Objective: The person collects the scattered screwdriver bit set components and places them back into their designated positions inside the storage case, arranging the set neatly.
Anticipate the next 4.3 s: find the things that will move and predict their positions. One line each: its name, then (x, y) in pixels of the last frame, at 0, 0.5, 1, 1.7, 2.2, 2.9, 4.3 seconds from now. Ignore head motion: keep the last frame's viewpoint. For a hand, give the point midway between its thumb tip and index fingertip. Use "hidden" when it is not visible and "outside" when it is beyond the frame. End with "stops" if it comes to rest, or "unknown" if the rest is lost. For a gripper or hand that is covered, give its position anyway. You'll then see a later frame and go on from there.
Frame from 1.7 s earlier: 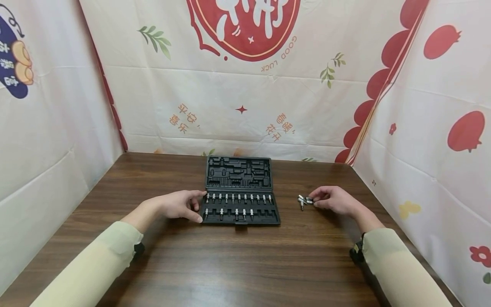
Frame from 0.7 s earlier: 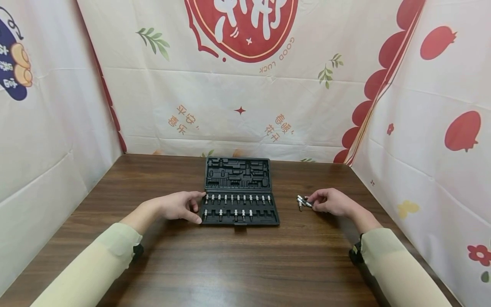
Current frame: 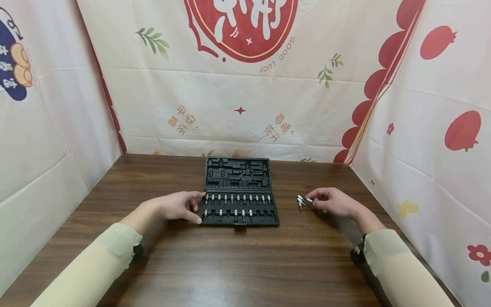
silver screwdriver bit socket: (312, 201) (298, 196) (276, 197) (250, 197) (231, 199) (216, 208) (212, 215)
right hand: (317, 203) (307, 199) (284, 197) (257, 196) (237, 199) (222, 208) (221, 214)

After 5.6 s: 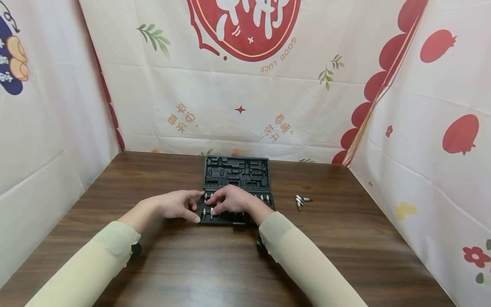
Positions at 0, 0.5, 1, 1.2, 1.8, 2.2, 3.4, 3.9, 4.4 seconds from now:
right hand: (216, 209) (216, 209) (217, 209) (217, 209) (217, 209) (217, 208) (240, 196) (272, 192) (306, 188)

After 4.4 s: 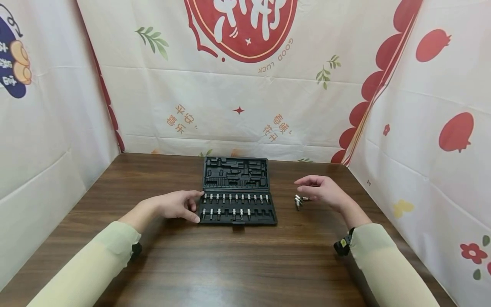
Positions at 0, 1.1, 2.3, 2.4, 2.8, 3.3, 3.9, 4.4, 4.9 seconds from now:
silver screwdriver bit socket: (305, 199) (305, 199) (306, 199) (306, 199) (307, 197) (307, 185) (283, 182) (262, 188) (243, 195)
right hand: (305, 187) (314, 198) (312, 199) (313, 199) (315, 197) (313, 185) (290, 182) (270, 187) (252, 194)

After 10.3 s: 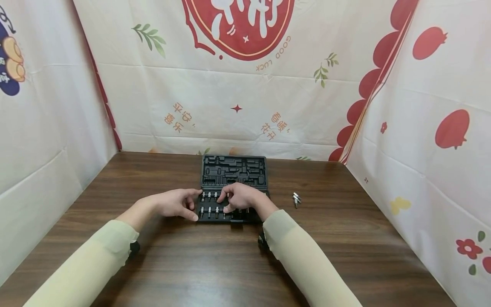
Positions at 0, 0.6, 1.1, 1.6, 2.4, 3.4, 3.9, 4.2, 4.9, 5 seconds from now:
right hand: (229, 207) (229, 207) (228, 207) (228, 206) (237, 200) (300, 190) (306, 192) stops

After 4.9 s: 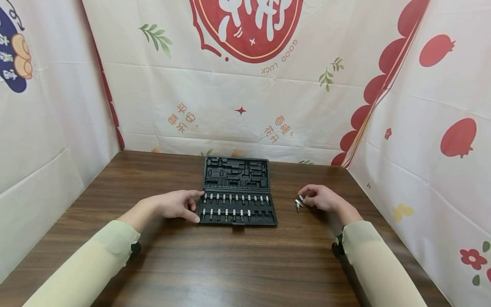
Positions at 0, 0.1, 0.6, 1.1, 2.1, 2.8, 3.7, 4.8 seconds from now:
silver screwdriver bit socket: (301, 198) (302, 198) (307, 197) (307, 188) (272, 193) (262, 202) (259, 210) (257, 213)
right hand: (309, 199) (310, 199) (314, 199) (313, 189) (280, 193) (270, 203) (267, 209) (264, 213)

